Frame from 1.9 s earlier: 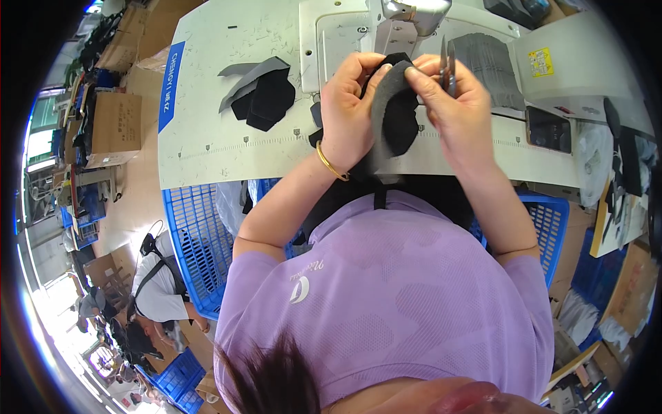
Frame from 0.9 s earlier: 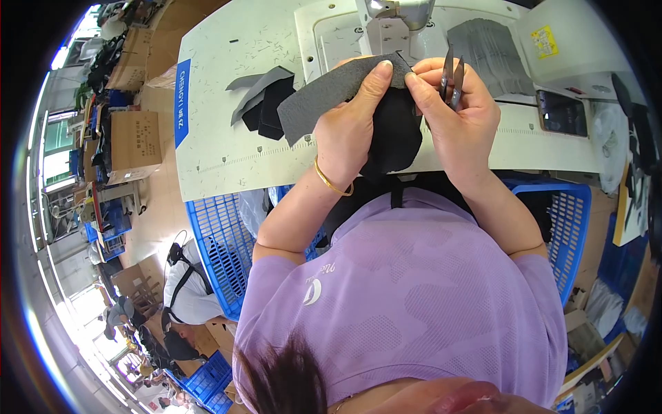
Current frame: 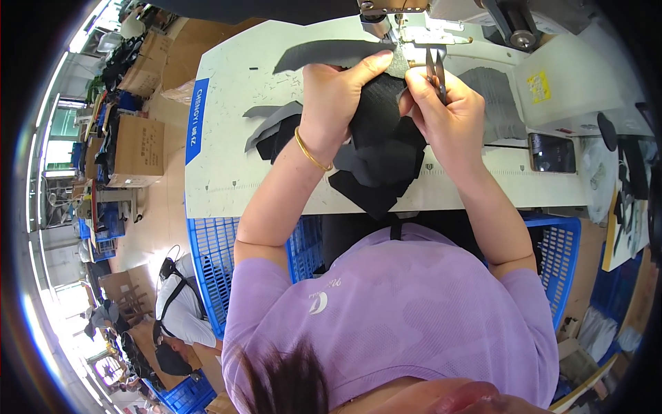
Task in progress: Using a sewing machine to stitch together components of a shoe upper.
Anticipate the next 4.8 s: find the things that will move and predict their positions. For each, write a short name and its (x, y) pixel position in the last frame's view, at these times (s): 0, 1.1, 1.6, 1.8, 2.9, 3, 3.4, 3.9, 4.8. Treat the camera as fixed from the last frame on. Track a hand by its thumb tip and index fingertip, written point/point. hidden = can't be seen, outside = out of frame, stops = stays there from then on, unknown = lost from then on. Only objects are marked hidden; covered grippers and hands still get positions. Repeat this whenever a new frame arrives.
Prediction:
metal thread snips: (437, 75) (427, 63) (423, 70) (418, 73) (432, 112) (422, 121) (391, 117) hidden hidden
black shoe upper panel: (378, 107) (358, 91) (355, 69) (355, 69) (342, 106) (349, 137) (359, 161) (350, 176) (295, 144)
curved gray fabric strip: (336, 52) (337, 28) (332, 18) (333, 18) (296, 53) (297, 84) (313, 116) (321, 116) (276, 121)
left hand: (387, 59)/(384, 69) (380, 50)/(383, 48) (380, 32)/(387, 23) (378, 35)/(385, 23) (339, 55)/(337, 47) (346, 81)/(341, 72) (360, 112)/(353, 109) (361, 129)/(356, 116) (385, 152)/(362, 134)
right hand: (411, 73)/(403, 94) (401, 66)/(392, 86) (401, 79)/(386, 89) (398, 83)/(383, 92) (415, 110)/(418, 102) (407, 126)/(423, 111) (392, 129)/(410, 124) (400, 118)/(392, 123) (426, 152)/(425, 131)

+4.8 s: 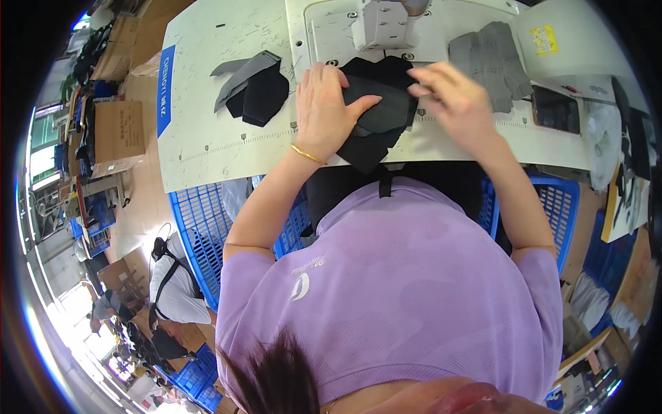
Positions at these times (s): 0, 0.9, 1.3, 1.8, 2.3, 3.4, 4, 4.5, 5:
metal thread snips: hidden (459, 111) (466, 80) (473, 50) (436, 71) (437, 84) (436, 92) (438, 71) (435, 1)
black shoe upper panel: (364, 148) (364, 148) (348, 133) (361, 111) (392, 115) (378, 121) (376, 126) (371, 101) (348, 37)
curved gray fabric strip: hidden hidden (469, 78) (469, 74) (356, 103) (312, 88) (316, 82) (310, 51) outside
left hand: (370, 99)/(342, 79) (362, 89)/(345, 72) (352, 98)/(354, 88) (363, 82)/(364, 80) (379, 78)/(371, 59) (365, 62)/(374, 65) (369, 63)/(370, 59) (369, 37)/(365, 36) outside
right hand: (418, 98)/(416, 74) (438, 85)/(448, 83) (462, 48)/(459, 27) (472, 54)/(471, 40) (391, 68)/(395, 60) (397, 80)/(398, 83) (402, 79)/(400, 84) (402, 63)/(398, 73) (397, 0)/(392, 26)

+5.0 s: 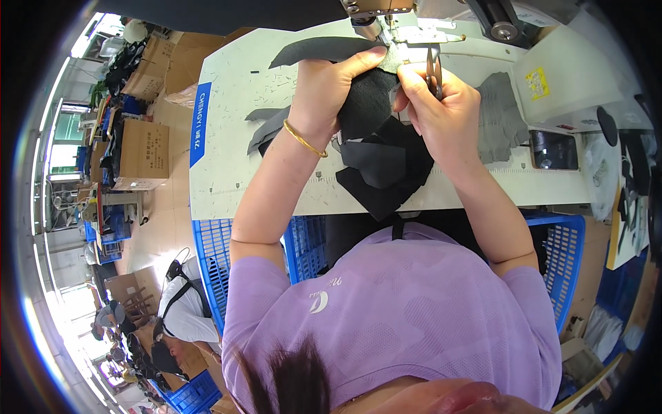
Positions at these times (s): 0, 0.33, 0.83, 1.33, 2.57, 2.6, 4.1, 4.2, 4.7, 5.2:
metal thread snips: (434, 72) (433, 70) (429, 69) (435, 67) (409, 86) (409, 86) (367, 116) (404, 112) (400, 150) (420, 128)
black shoe upper panel: (366, 103) (364, 99) (358, 100) (354, 103) (347, 70) (347, 70) (320, 153) (305, 141) (297, 142) (297, 142)
curved gray fabric strip: (329, 48) (327, 43) (329, 36) (329, 39) (361, 32) (361, 32) (278, 119) (274, 114) (279, 120) (279, 120)
left hand: (381, 52)/(379, 57) (380, 50)/(379, 47) (378, 56)/(379, 53) (377, 63)/(379, 56) (369, 40)/(375, 25) (370, 39)/(376, 25) (312, 120)/(309, 128) (292, 120)/(290, 125) (350, 159)/(334, 147) (388, 192)/(378, 182)
right hand: (404, 74)/(401, 96) (403, 73)/(401, 97) (402, 74)/(397, 99) (404, 71)/(390, 89) (382, 93)/(369, 104) (382, 93)/(369, 104) (365, 127)/(380, 120) (390, 120)/(405, 109) (397, 158)/(407, 145) (400, 147)/(403, 142)

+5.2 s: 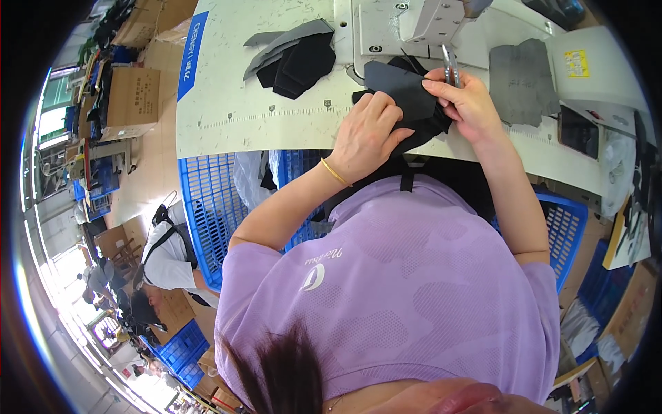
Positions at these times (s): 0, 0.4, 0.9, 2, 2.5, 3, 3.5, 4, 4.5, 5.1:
metal thread snips: (451, 68) (425, 121) (417, 95) (430, 84) (505, 70) (516, 65) (491, 76) (486, 83) (488, 104) (482, 112)
black shoe upper panel with dark gray face: (401, 89) (388, 94) (396, 98) (395, 99) (411, 107) (410, 109) (434, 109) stops
curved gray fabric strip: hidden hidden hidden hidden (502, 85) (505, 82) (378, 62) (373, 56) (366, 55) (372, 54)
left hand: (407, 131)/(397, 119) (395, 112)/(384, 108) (388, 100)/(381, 100) (400, 75)/(396, 78) (419, 73)/(417, 74) (417, 71)/(413, 67) (426, 66)/(431, 57) (431, 59)/(426, 53) (423, 48)/(425, 52) (425, 50)/(425, 53)
right hand: (427, 84)/(429, 81) (419, 121)/(415, 112) (408, 97)/(402, 77) (408, 88)/(410, 86) (513, 70)/(503, 48) (523, 59)/(517, 51) (452, 63)/(461, 66) (447, 65)/(457, 71) (451, 79)/(448, 80) (447, 88)/(455, 83)

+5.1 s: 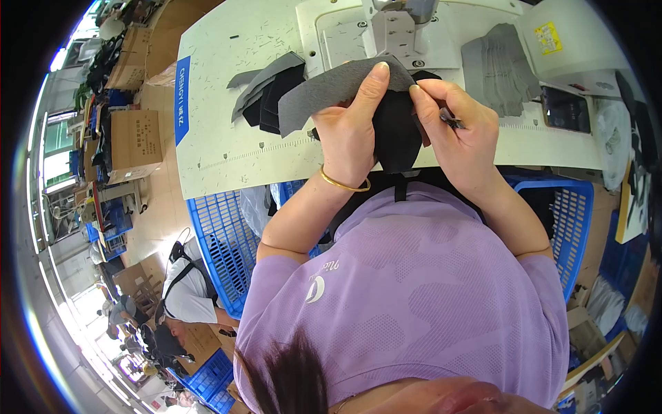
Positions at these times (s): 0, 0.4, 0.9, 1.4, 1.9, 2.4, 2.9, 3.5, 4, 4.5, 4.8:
metal thread snips: (450, 118) (457, 87) (445, 18) (444, 19) (432, 14) (429, 22) (420, 27) (379, 53) (351, 73) (397, 114) (393, 112)
black shoe upper panel with dark gray face: (395, 130) (384, 104) (351, 26) (350, 24) (338, 28) (337, 13) (338, 9) (332, 20) (326, 115) (275, 103) (275, 103)
curved gray fabric strip: (333, 85) (321, 57) outside outside outside outside outside outside (279, 70) (264, 78) (264, 78)
left hand: (380, 70)/(382, 72) (380, 45)/(380, 56) outside outside outside outside outside outside (327, 71)/(318, 73) (311, 109)/(287, 108) (346, 138)/(325, 133)
right hand: (410, 102)/(417, 95) (412, 72)/(407, 79) (401, 10)/(394, 31) (400, 8)/(394, 35) (391, 9)/(386, 41) (385, 19)/(371, 28) (383, 30)/(375, 37) (401, 56)/(395, 65) (351, 83)/(374, 79) (397, 118)/(390, 100) (400, 116)/(388, 96)

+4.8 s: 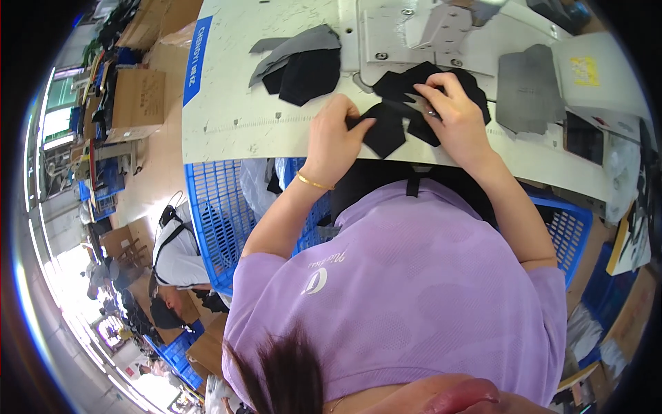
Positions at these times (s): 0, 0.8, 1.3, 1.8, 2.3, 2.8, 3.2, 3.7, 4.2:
metal thread snips: (422, 105) (513, 70) (558, 92) (499, 80) (491, 84) (494, 90) (491, 93) (493, 88) (489, 53)
black shoe upper panel: (379, 130) (399, 114) (423, 73) (457, 116) (456, 115) (455, 114) (456, 114) (456, 106) (439, 66)
curved gray fabric strip: hidden (508, 92) (456, 91) (397, 68) (380, 66) (384, 59) (390, 53) (387, 49) (373, 6)
left hand: (369, 122)/(349, 113) (388, 89)/(393, 76) (416, 57)/(412, 45) (438, 80)/(441, 66) (437, 65)/(436, 58) (437, 55)/(436, 54) (435, 50)/(436, 47) (437, 47)/(437, 47) (430, 11)/(429, 15)
right hand: (427, 110)/(421, 88) (517, 69)/(511, 56) (513, 80)/(511, 83) (464, 67)/(471, 74) (461, 67)/(465, 72) (465, 80)/(458, 80) (465, 77)/(465, 77) (468, 73)/(466, 74) (460, 37)/(460, 48)

